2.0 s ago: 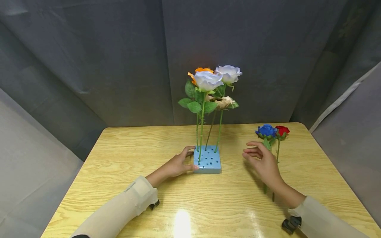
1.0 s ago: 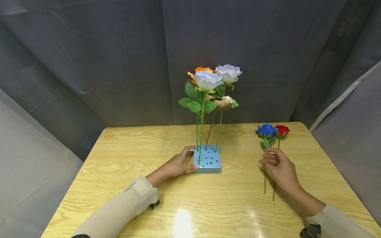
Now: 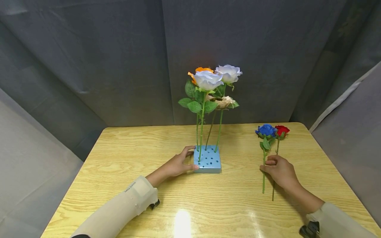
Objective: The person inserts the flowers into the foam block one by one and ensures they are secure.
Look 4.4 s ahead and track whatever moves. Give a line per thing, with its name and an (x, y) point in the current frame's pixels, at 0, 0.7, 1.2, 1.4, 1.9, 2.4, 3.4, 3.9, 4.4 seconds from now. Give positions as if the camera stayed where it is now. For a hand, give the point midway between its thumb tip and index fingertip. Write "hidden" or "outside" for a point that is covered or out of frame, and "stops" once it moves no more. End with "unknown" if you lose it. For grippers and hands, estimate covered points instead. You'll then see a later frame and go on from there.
blue artificial rose: (266, 136) (266, 136) (263, 132) (262, 129) (262, 123) (260, 118) (251, 111) (247, 107) (241, 104)
right hand: (267, 161) (268, 162) (268, 160) (267, 158) (264, 156) (260, 154) (246, 150) (237, 146) (229, 142)

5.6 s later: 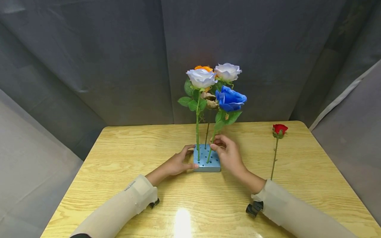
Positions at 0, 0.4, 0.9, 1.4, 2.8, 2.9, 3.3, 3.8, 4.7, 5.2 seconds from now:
blue artificial rose: (228, 107) (227, 111) (226, 113) (212, 120) stops
right hand: (216, 142) (214, 143) (213, 145) (211, 151) (223, 151) (225, 151) (237, 151) (252, 152) (272, 157) (277, 161)

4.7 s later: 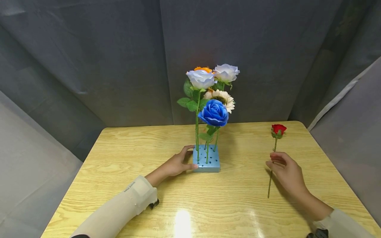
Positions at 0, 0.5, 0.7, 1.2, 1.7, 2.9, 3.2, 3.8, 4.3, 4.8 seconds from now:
red artificial rose: (277, 134) (277, 134) (277, 134) (277, 134) (276, 132) (266, 116) (265, 111) (265, 101) (261, 93) (255, 88)
right hand: (271, 157) (276, 161) (276, 162) (274, 165) (276, 164) (265, 159) (262, 157) (254, 152) (244, 146) (236, 140)

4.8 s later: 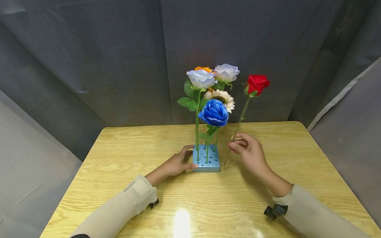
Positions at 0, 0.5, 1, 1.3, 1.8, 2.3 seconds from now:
red artificial rose: (255, 88) (250, 85) (240, 90) (235, 95) (230, 102) (233, 101)
right hand: (236, 140) (230, 137) (224, 141) (223, 143) (221, 147) (221, 148)

